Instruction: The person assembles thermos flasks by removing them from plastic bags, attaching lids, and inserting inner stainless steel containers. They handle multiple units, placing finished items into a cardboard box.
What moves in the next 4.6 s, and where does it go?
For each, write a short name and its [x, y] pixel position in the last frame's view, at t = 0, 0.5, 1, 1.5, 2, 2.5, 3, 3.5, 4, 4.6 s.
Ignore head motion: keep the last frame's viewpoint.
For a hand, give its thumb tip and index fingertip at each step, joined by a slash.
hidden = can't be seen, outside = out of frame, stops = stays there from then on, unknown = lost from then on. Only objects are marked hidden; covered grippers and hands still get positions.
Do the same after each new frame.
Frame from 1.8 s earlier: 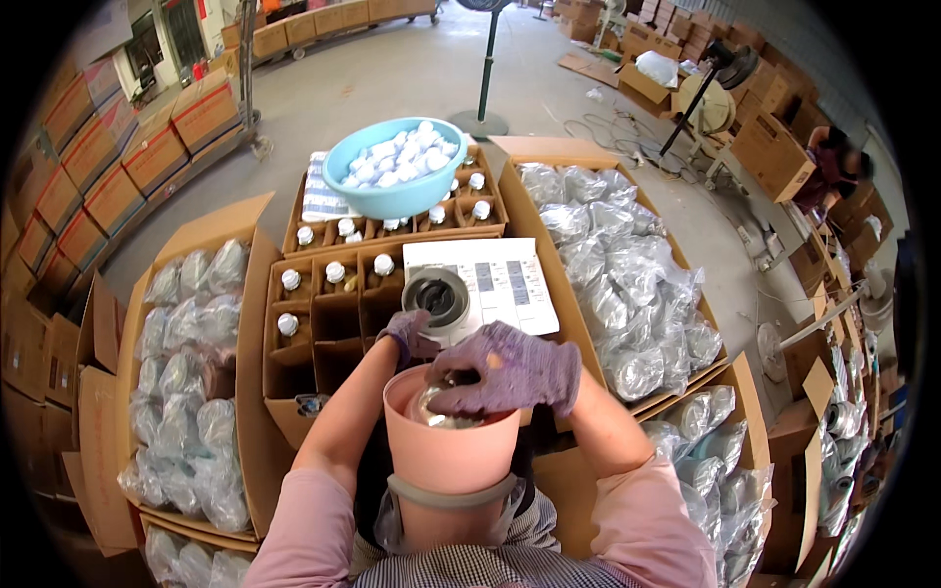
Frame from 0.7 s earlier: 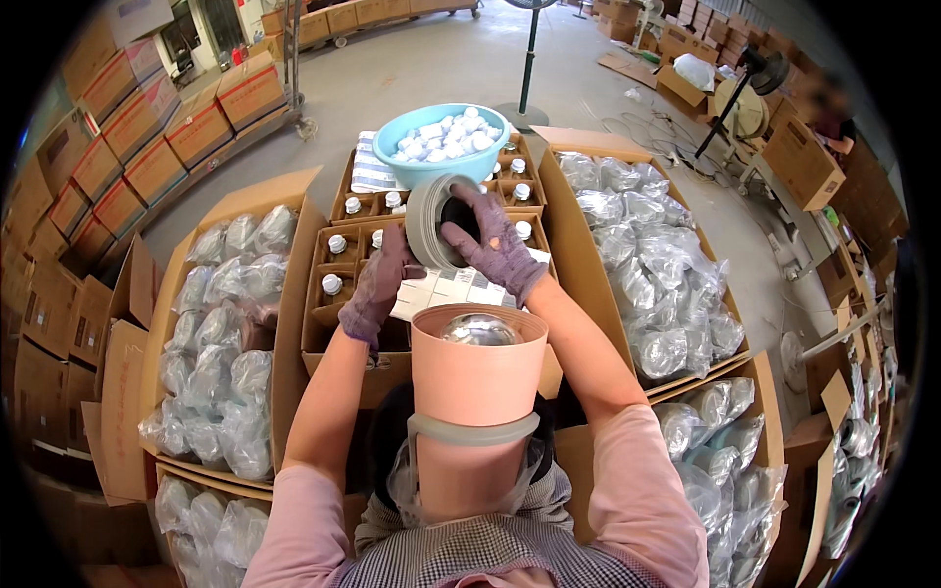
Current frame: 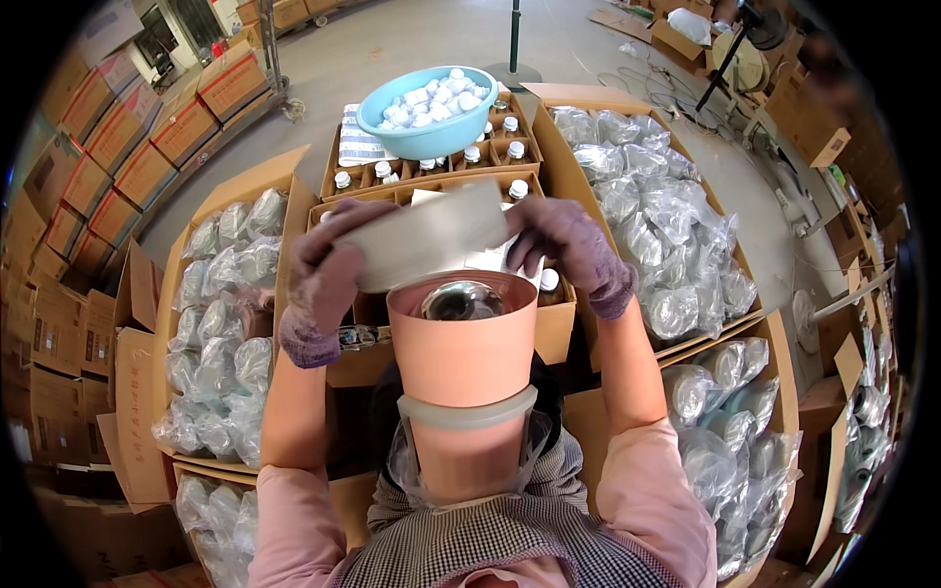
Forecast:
pink thermos flask: [465, 385] [466, 396] [457, 401] [457, 394] [464, 409] [447, 413] [485, 426] [510, 447] [441, 437] [551, 438]
grey thermos lid: [426, 238] [469, 294] [449, 290] [450, 288] [475, 312] [443, 321] [498, 336] [548, 330] [384, 291] [594, 274]
clear plastic bag: [412, 463] [412, 463] [412, 463] [412, 463] [412, 463] [412, 463] [411, 476] [422, 502] [432, 402] [563, 332]
left hand: [378, 259]/[399, 211] [450, 319]/[454, 271] [369, 245]/[398, 230] [388, 271]/[408, 231] [411, 310]/[424, 297] [392, 339]/[426, 314] [433, 317]/[467, 298] [419, 478]/[419, 372] [320, 187]/[345, 188] [442, 413]/[424, 362]
right hand: [521, 192]/[485, 219] [510, 241]/[457, 255] [555, 227]/[498, 204] [492, 277]/[470, 224] [511, 296]/[447, 257] [474, 345]/[449, 298] [523, 330]/[494, 309] [579, 349]/[540, 313] [434, 440]/[412, 333] [728, 356]/[693, 347]

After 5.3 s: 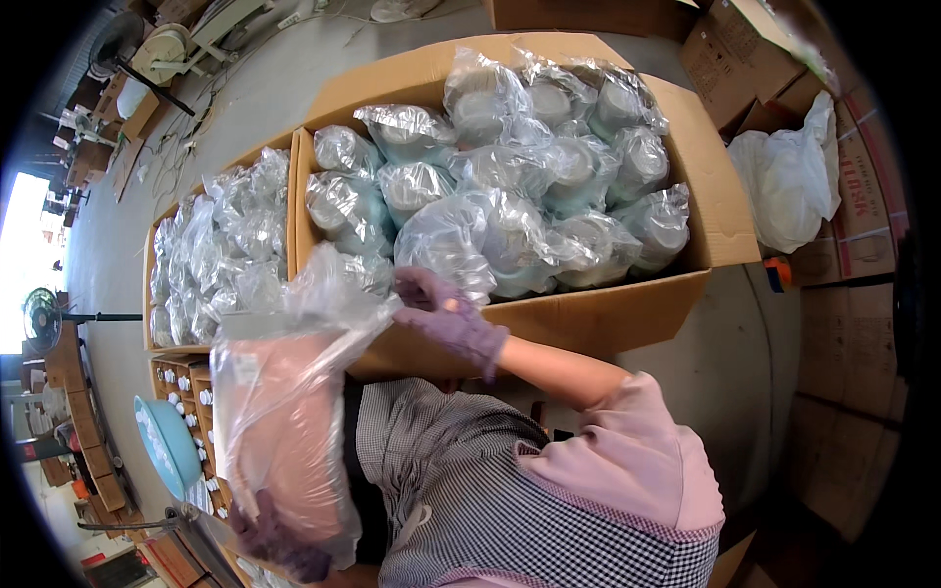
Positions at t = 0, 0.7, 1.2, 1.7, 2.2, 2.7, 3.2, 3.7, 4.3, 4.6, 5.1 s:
pink thermos flask: [287, 438] [250, 421] [241, 412] [244, 411] [239, 417] [245, 415] [247, 422] [239, 439] [256, 446] [264, 428] [263, 431]
grey thermos lid: [272, 326] [223, 316] [220, 300] [213, 301] [214, 304] [227, 297] [230, 310] [210, 330] [231, 345] [250, 324] [248, 323]
clear plastic bag: [290, 397] [251, 378] [241, 371] [238, 376] [237, 380] [243, 372] [245, 379] [237, 402] [253, 404] [266, 383] [265, 381]
light blue thermos flask: [497, 176] [497, 176] [497, 176] [502, 178] [491, 161] [499, 164] [512, 179] [473, 166] stops
clear plastic bag: [497, 169] [497, 169] [497, 169] [500, 166] [488, 143] [495, 146] [508, 167] [465, 156] stops
plastic-wrapped thermos flask: [444, 250] [438, 268] [441, 257] [441, 257] [441, 257] [441, 257] [441, 257] [441, 257] [440, 268] [442, 284] [389, 279]
left hand: [255, 505]/[238, 499] [220, 494]/[198, 481] [244, 494]/[212, 474] [222, 504]/[202, 483] [214, 498]/[197, 487] [221, 494]/[191, 481] [218, 494]/[195, 485] [223, 511]/[201, 509] [244, 518]/[221, 516] [245, 498]/[222, 493] [240, 502]/[215, 494]
right hand: [400, 302]/[398, 273] [466, 266]/[475, 237] [548, 188]/[551, 182] [522, 223]/[525, 217] [516, 216]/[528, 214] [514, 215]/[513, 196] [523, 218]/[524, 203] [505, 249]/[512, 241] [426, 236]/[416, 218] [415, 307]/[404, 291] [453, 193]/[456, 188]

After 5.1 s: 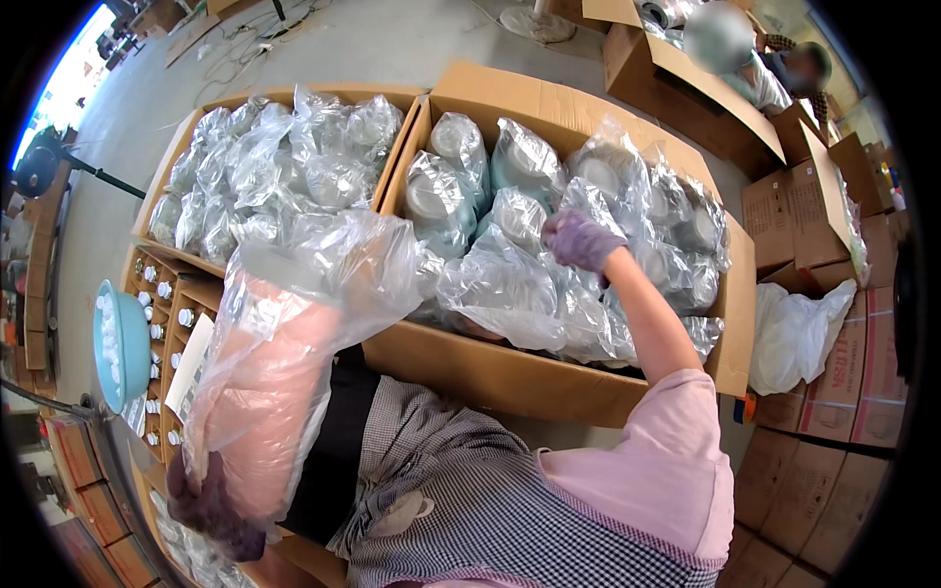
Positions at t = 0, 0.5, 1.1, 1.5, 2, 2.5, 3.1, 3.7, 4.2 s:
pink thermos flask: [265, 394] [256, 385] [236, 400] [253, 334] [461, 208] [458, 187] [508, 233] hidden hidden
grey thermos lid: [291, 270] [281, 261] [248, 277] [301, 186] [554, 160] hidden hidden hidden hidden
clear plastic bag: [294, 345] [282, 336] [250, 345] [284, 275] [477, 205] [443, 168] [505, 229] hidden hidden
light blue thermos flask: [588, 213] [569, 211] [544, 210] [529, 209] [698, 210] [724, 243] [721, 223] [509, 125] [250, 531]
clear plastic bag: [588, 203] [570, 192] [546, 180] [532, 173] [713, 209] [737, 246] [739, 226] [559, 108] [225, 524]
left hand: [214, 464]/[186, 449] [221, 449]/[191, 442] [203, 463]/[179, 456] [190, 411]/[162, 373] [427, 207]/[415, 174] [527, 246]/[517, 246] [543, 292]/[540, 288] [326, 294]/[421, 249] [198, 529]/[193, 467]
right hand: [546, 240]/[546, 234] [534, 265]/[535, 262] [514, 259]/[507, 240] [556, 224]/[600, 184] [731, 273]/[753, 263] [733, 307]/[739, 303] [741, 297]/[750, 290] [476, 285]/[474, 259] [233, 410]/[214, 386]

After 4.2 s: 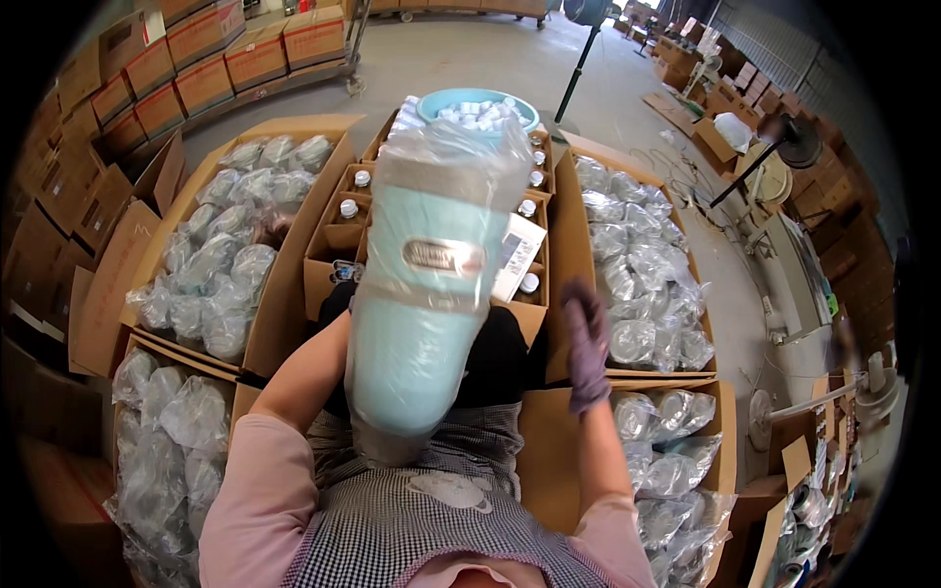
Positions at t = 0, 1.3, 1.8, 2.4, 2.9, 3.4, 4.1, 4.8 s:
light blue thermos flask: [423, 301] [447, 297] [457, 269] [464, 294] [460, 317] [463, 316] [458, 318] [474, 337]
clear plastic bag: [434, 272] [432, 386] [427, 310] [438, 345] [435, 370] [436, 372] [431, 372] [401, 399]
small yellowish scraper blade: hidden hidden hidden [388, 242] [424, 270] [437, 266] hidden hidden
dark oval brand sticker: [443, 257] [476, 269] [481, 280] [485, 285] [484, 293] [488, 288] [348, 278] hidden
left hand: [421, 233]/[473, 237] [345, 433]/[354, 427] [424, 197]/[419, 198] [381, 233]/[398, 231] [421, 266]/[423, 257] [453, 278]/[442, 262] [339, 278]/[319, 279] [416, 310]/[426, 313]
right hand: [565, 302]/[567, 277] [508, 217]/[505, 212] [509, 236]/[509, 225] [511, 230]/[510, 226] [508, 227]/[514, 235] [513, 230]/[517, 235] [526, 229]/[522, 238] [587, 239]/[551, 236]

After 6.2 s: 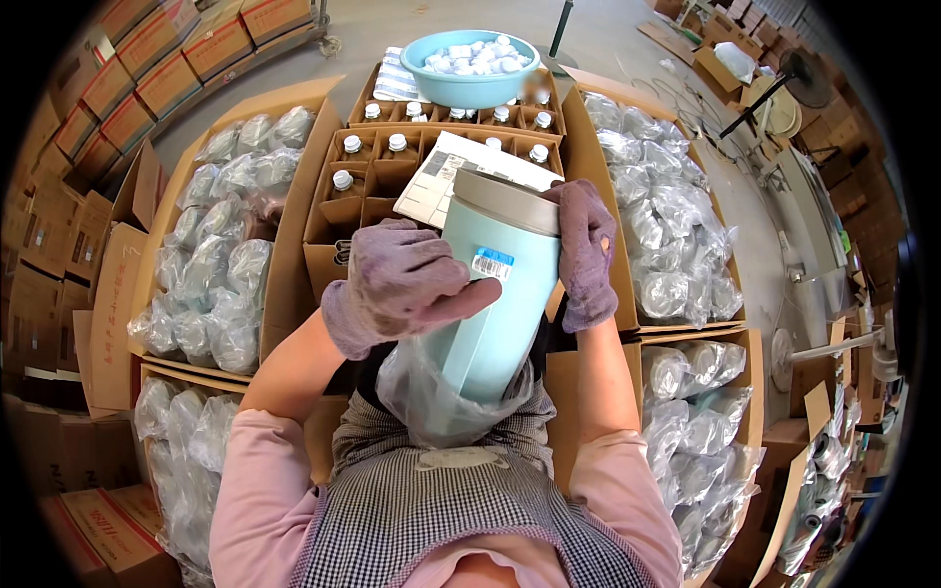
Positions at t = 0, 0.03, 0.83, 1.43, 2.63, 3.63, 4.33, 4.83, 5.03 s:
clear plastic bag: [448, 394] [448, 394] [447, 398] [444, 395] [470, 411] [469, 409] [453, 397] stops
small yellowish scraper blade: hidden hidden [450, 261] hidden [487, 290] [473, 276] [474, 266] [415, 253] [397, 259]
blue and white barcode sticker: [493, 263] [494, 261] [497, 269] [492, 263] [476, 254] [472, 252] [462, 250] [456, 249] [428, 256]
left hand: [476, 273]/[443, 276] [475, 275]/[443, 276] [481, 270]/[453, 267] [450, 238]/[438, 233] [464, 314]/[472, 275] [472, 300]/[463, 271] [481, 264]/[477, 251] [442, 247]/[447, 255] [414, 249]/[415, 242]
right hand: [560, 200]/[550, 200] [561, 200]/[550, 201] [569, 199]/[548, 205] [562, 199]/[548, 207] [541, 199]/[535, 181] [538, 189]/[536, 183] [539, 202]/[534, 178] [547, 198]/[543, 197] [552, 194]/[549, 204]

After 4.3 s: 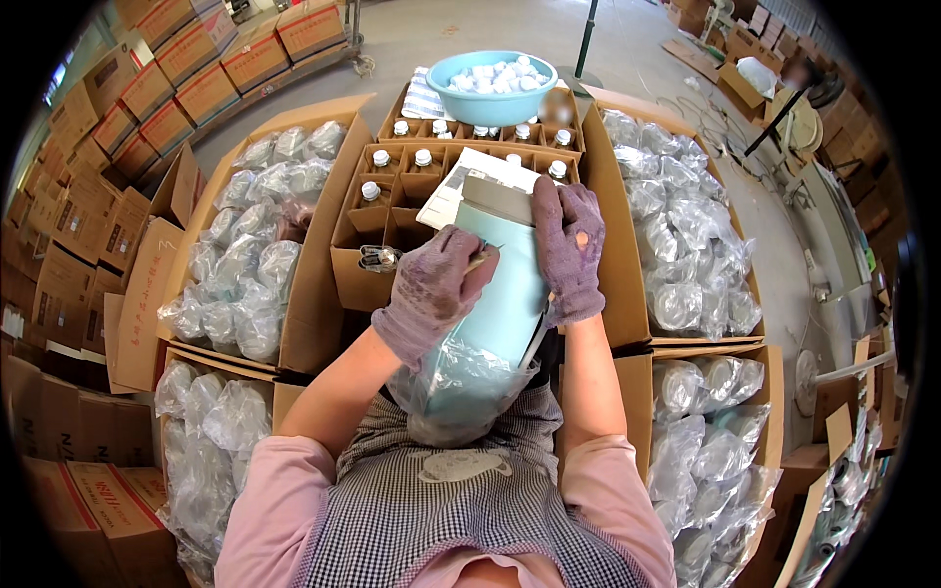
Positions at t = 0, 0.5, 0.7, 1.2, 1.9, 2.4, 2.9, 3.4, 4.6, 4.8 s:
light blue thermos flask: [493, 301] [487, 301] [487, 299] [477, 293] [484, 271] [474, 226] stops
clear plastic bag: [459, 394] [453, 390] [451, 388] [443, 373] [444, 371] [448, 363] stops
small yellowish scraper blade: [476, 262] [424, 250] [407, 254] hidden hidden hidden hidden hidden hidden hidden
blue and white barcode sticker: [466, 247] [461, 247] [435, 252] hidden hidden hidden hidden hidden hidden hidden
sheet of barcode labels: [460, 181] [460, 181] [460, 181] [460, 181] [484, 183] [506, 199] stops
left hand: [484, 261]/[479, 248] [449, 245]/[454, 252] [422, 244]/[425, 239] [383, 253]/[376, 259] [440, 194]/[422, 190] [440, 210]/[432, 201] [499, 243]/[505, 211] [505, 237]/[511, 205] [507, 221]/[507, 215] [512, 215]/[512, 213]
right hand: [539, 204]/[533, 181] [546, 200]/[544, 200] [551, 197]/[551, 207] [566, 196]/[557, 211] [592, 195]/[547, 206] [552, 240]/[575, 223] [548, 230]/[558, 207] [534, 225]/[537, 207] [523, 228]/[528, 209] [524, 237]/[533, 207]

